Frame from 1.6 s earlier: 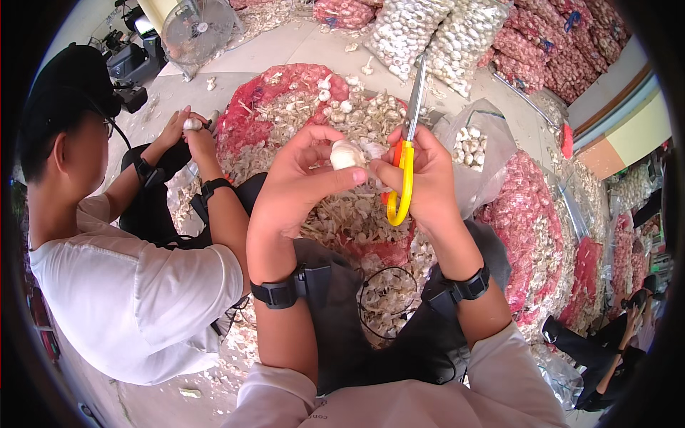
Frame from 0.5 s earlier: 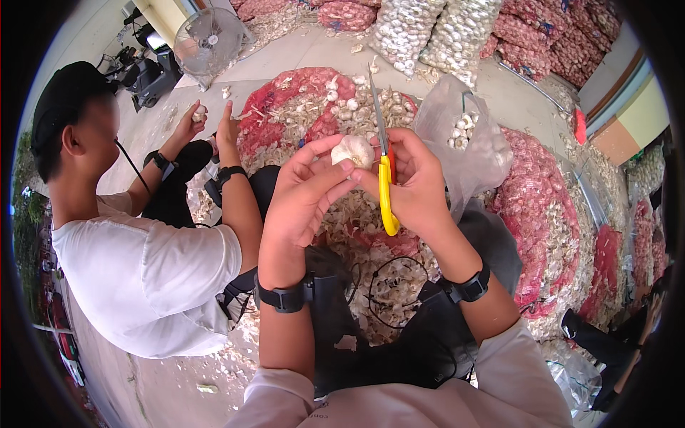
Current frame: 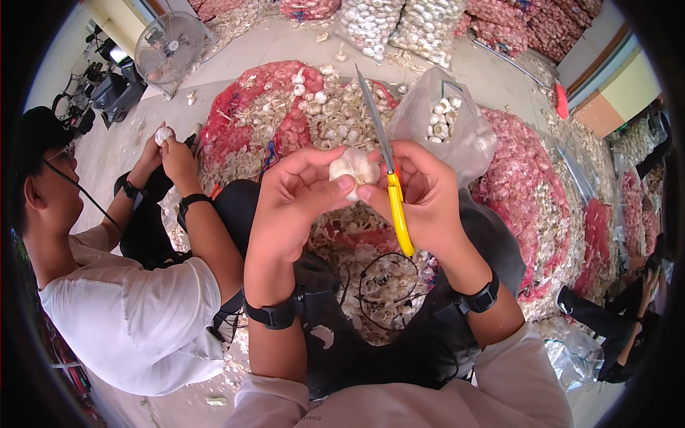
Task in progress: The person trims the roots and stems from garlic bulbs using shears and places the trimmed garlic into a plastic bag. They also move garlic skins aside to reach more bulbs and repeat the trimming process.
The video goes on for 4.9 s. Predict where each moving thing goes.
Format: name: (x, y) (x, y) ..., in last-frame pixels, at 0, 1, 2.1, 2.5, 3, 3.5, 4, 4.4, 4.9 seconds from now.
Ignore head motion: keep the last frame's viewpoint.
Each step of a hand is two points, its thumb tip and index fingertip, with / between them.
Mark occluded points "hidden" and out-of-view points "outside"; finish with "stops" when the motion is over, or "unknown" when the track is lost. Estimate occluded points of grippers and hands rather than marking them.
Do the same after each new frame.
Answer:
shears with yellow and orange handles: (393, 179) (377, 172) (430, 186) (415, 199) (412, 208) (400, 214) (430, 193) (415, 191) (392, 190)
white garlic bulb: (353, 170) (329, 181) (339, 160) (320, 156) (321, 158) (330, 158) (342, 165) (367, 186) (355, 193)
left hand: (347, 180)/(346, 150) (336, 197)/(329, 159) (341, 179)/(335, 141) (334, 176)/(308, 133) (349, 182)/(306, 139) (349, 182)/(317, 143) (352, 183)/(329, 143) (373, 203)/(361, 163) (360, 209)/(350, 171)
right hand: (359, 193)/(371, 155) (343, 182)/(358, 154) (386, 209)/(415, 157) (384, 226)/(410, 169) (384, 232)/(407, 178) (371, 237)/(395, 190) (393, 205)/(404, 172) (385, 194)/(403, 162) (376, 200)/(380, 168)

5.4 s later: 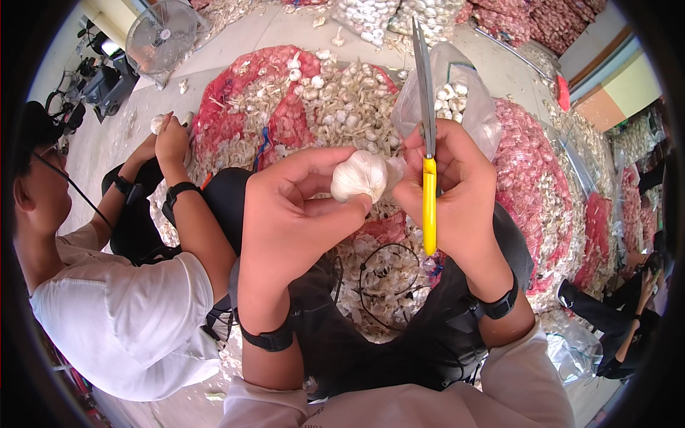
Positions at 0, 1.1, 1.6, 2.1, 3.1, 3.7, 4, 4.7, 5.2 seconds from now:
shears with yellow and orange handles: (429, 160) (454, 154) (445, 159) (435, 153) (436, 196) (439, 205) (436, 195) (432, 136) (388, 128)
white garlic bulb: (360, 178) (380, 162) (376, 167) (354, 154) (395, 189) (401, 187) (394, 168) (342, 178) (312, 166)
left hand: (366, 201)/(353, 150) (364, 170)/(371, 136) (360, 167)/(372, 144) (320, 148)/(356, 136) (390, 185)/(388, 152) (401, 184)/(397, 154) (382, 167)/(388, 140) (359, 215)/(327, 132) (332, 194)/(298, 127)
right hand: (391, 184)/(411, 141) (405, 176)/(427, 134) (401, 183)/(420, 141) (394, 167)/(415, 146) (415, 207)/(424, 174) (414, 214)/(425, 187) (408, 203)/(420, 174) (377, 158)/(392, 119) (336, 155)/(360, 112)

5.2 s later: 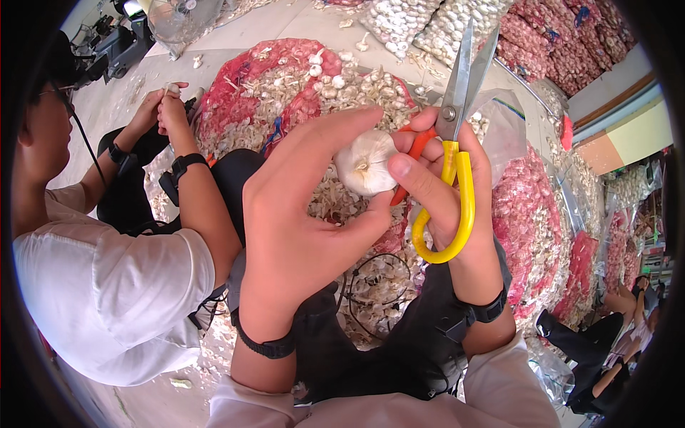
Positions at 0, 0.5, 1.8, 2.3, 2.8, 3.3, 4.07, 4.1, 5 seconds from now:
shears with yellow and orange handles: (447, 141) (482, 159) (462, 220) (440, 224) (427, 231) (443, 235) (443, 229) (442, 228) (446, 234)
white garlic bulb: (367, 163) (397, 169) (386, 176) (366, 183) (355, 185) (375, 180) (370, 172) stops
left hand: (378, 194)/(365, 120) (404, 202)/(392, 129) (401, 198)/(371, 139) (380, 201)/(354, 154) (372, 207)/(344, 157) (395, 212)/(371, 143) (384, 204)/(365, 135) (382, 202)/(364, 133) (387, 198)/(366, 134)
right hand: (396, 157)/(420, 121) (436, 173)/(450, 141) (443, 231)/(466, 195) (422, 239)/(446, 198) (408, 245)/(426, 206) (410, 258)/(427, 216) (424, 244)/(443, 204) (424, 244)/(443, 204) (430, 245)/(447, 209)

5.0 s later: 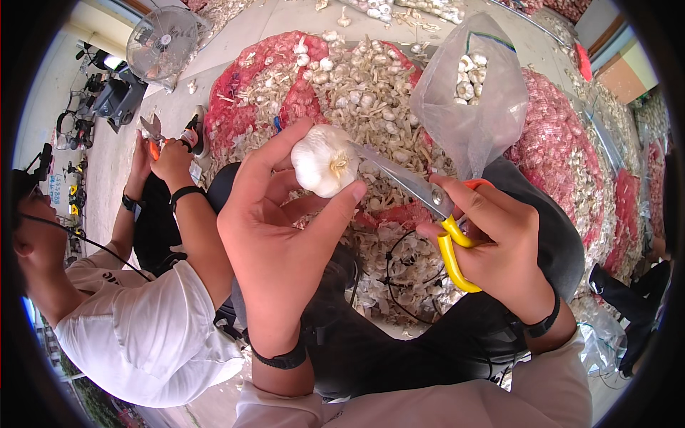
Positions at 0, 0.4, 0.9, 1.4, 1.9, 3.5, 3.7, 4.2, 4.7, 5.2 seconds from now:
shears with yellow and orange handles: (445, 214) (465, 205) (461, 209) (532, 187) (573, 175) (575, 179) (564, 170) (506, 173) (620, 158) (443, 260)
white garlic bulb: (325, 160) (335, 158) (351, 189) (404, 153) hidden hidden hidden hidden hidden hidden
clear plastic bag of trimmed garlic: (470, 91) (470, 91) (470, 91) (470, 91) (470, 91) (470, 91) (489, 127) (482, 108) (508, 105) (473, 134)
left hand: (352, 189)/(306, 125) (364, 195)/(317, 120) (308, 178)/(379, 146) (370, 130)/(433, 128) (410, 87)/(458, 79) (423, 222)/(403, 174) (454, 171)/(434, 171) (448, 84)/(455, 124) (416, 85)/(409, 110) (301, 121)/(298, 130)
right hand: (431, 229)/(439, 184) (424, 247)/(442, 177) (427, 237)/(438, 187) (491, 206)/(502, 151) (559, 179)/(549, 138) (556, 158)/(566, 152) (549, 158)/(555, 155) (480, 177)/(509, 156) (603, 145)/(615, 142) (426, 276)/(436, 245)

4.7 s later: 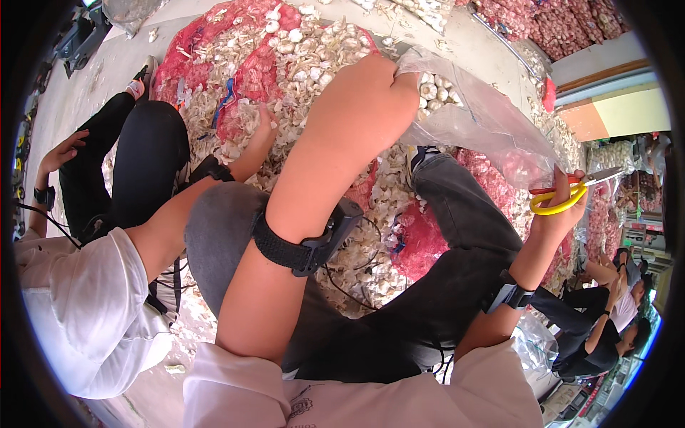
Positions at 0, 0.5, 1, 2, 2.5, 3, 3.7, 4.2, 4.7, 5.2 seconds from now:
shears with yellow and orange handles: (574, 186) (390, 248) (350, 209) (344, 224) (340, 224) (352, 221) (366, 157) (369, 174) (349, 196) (368, 187)
clear plastic bag of trimmed garlic: (476, 116) (436, 130) stops
left hand: (406, 74)/(389, 96) (280, 79)/(269, 90) (242, 133)/(235, 126) (228, 117)/(218, 117) (272, 121)/(267, 126) (333, 150)/(306, 153) (281, 161)/(261, 175) (292, 144)/(282, 144) (289, 141)/(276, 152) (301, 137)/(292, 151)
right hand: (560, 172)/(571, 173) (371, 263)/(383, 233) (339, 214)/(355, 202) (336, 231)/(336, 221) (334, 235)/(335, 229) (350, 217)/(364, 198) (376, 157)/(391, 151) (366, 169)/(379, 162) (336, 204)/(342, 188) (357, 201)/(364, 182)

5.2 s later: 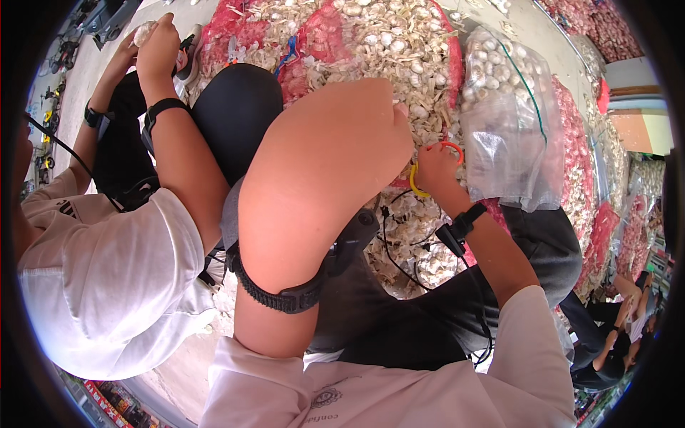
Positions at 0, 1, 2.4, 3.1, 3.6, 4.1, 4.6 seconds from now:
shears with yellow and orange handles: (431, 160) (401, 174) (482, 144) (508, 120) (534, 104) (531, 122) (535, 136)
white garlic bulb: hidden hidden (432, 64) (449, 65) (495, 86) (503, 92) (499, 64)
left hand: (433, 101)/(408, 115) (394, 115)/(369, 120) (449, 91)/(423, 50) (459, 76)/(447, 49) (489, 100)/(479, 56) (519, 105)/(508, 87) (494, 46)/(502, 51)
right hand: (419, 173)/(428, 155) (394, 167)/(409, 168) (471, 174)/(458, 136) (498, 133)/(479, 109) (506, 115)/(513, 83) (494, 128)/(527, 90) (497, 165)/(527, 100)

